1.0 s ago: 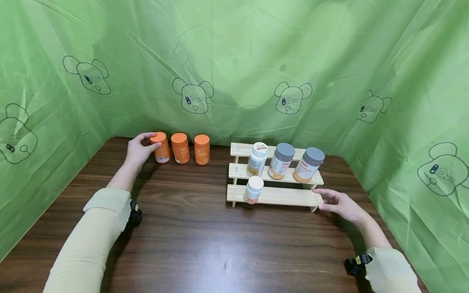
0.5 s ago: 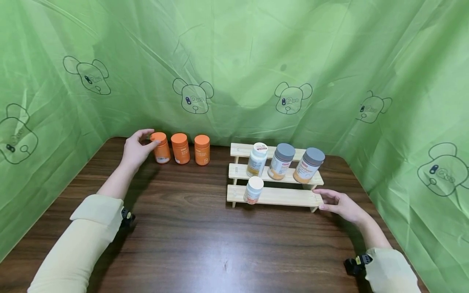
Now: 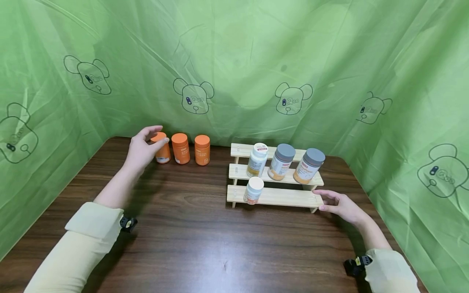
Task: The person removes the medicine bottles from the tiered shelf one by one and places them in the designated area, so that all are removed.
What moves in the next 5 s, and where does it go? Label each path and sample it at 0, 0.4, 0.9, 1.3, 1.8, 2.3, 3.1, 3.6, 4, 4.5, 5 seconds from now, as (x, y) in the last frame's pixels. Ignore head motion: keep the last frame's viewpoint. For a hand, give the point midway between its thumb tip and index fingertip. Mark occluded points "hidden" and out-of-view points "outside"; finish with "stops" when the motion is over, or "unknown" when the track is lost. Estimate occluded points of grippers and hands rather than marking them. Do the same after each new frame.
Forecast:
white medicine bottle with yellow label: (257, 160) (257, 160) (257, 160) (257, 160) (257, 160) (257, 160) (257, 160) (254, 158) (253, 159) (247, 158) (237, 160)
left hand: (162, 132) (175, 132) (205, 136) (229, 143) (247, 145) (256, 145) (261, 149) (258, 148) (257, 148) (251, 147) (240, 149)

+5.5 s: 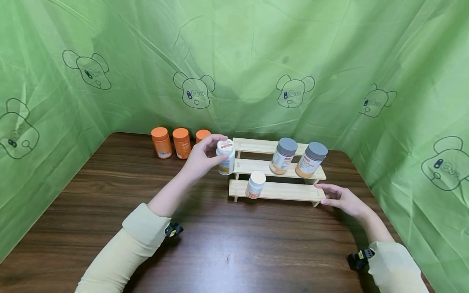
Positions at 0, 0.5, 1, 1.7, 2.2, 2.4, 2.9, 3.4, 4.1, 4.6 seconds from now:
white medicine bottle with yellow label: (226, 157) (212, 158) (204, 159) (202, 163) stops
left hand: (226, 147) (212, 148) (203, 150) (201, 155) (202, 155) (202, 154) (203, 149) (216, 141) (242, 132) (265, 133)

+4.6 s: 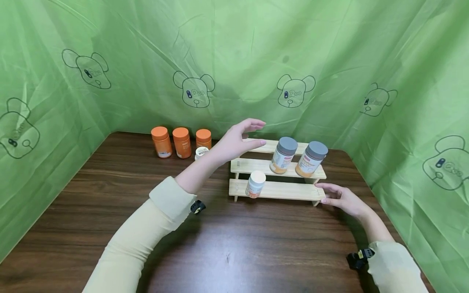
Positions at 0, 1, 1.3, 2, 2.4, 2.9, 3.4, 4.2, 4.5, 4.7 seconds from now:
grey-lidded medicine bottle: (284, 155) (284, 155) (284, 155) (283, 156) (283, 156) (281, 153) (275, 147) (259, 142) (250, 142) (244, 142)
left hand: (265, 132) (286, 139) (288, 141) (290, 146) (289, 145) (286, 141) (279, 135) (262, 129) (252, 128) (245, 128)

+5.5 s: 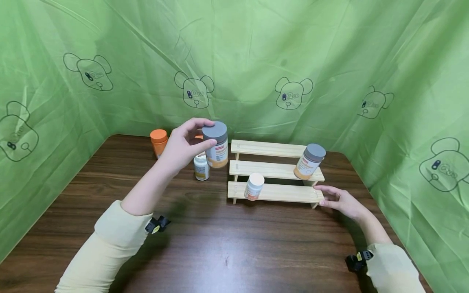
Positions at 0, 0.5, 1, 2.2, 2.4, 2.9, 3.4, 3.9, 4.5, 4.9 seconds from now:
grey-lidded medicine bottle: (215, 145) (199, 151) (183, 158) (179, 163) stops
left hand: (213, 132) (194, 139) (179, 148) (174, 153) (175, 153) (174, 153) (176, 148) (181, 141) (199, 137) (214, 134)

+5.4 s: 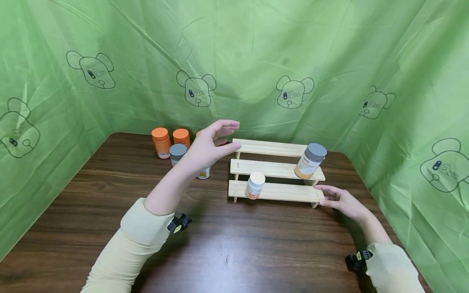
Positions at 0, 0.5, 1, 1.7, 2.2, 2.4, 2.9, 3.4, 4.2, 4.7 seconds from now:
left hand: (239, 133) (266, 136) (288, 139) (306, 146) (315, 152) (316, 152) (319, 152) (318, 153) (315, 160) (314, 158)

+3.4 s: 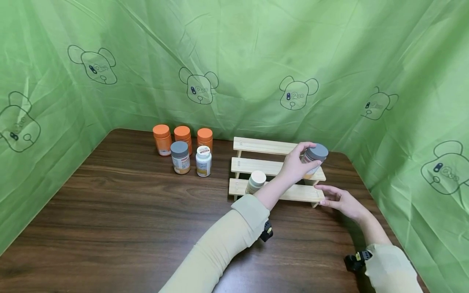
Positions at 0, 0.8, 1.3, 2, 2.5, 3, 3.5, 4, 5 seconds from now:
grey-lidded medicine bottle: (312, 161) (310, 163) (310, 163) (306, 154) (295, 146) (279, 137) (265, 134) (253, 137) (222, 147)
left hand: (319, 153) (316, 160) (315, 158) (310, 148) (300, 139) (283, 129) (267, 126) (254, 127) (221, 140)

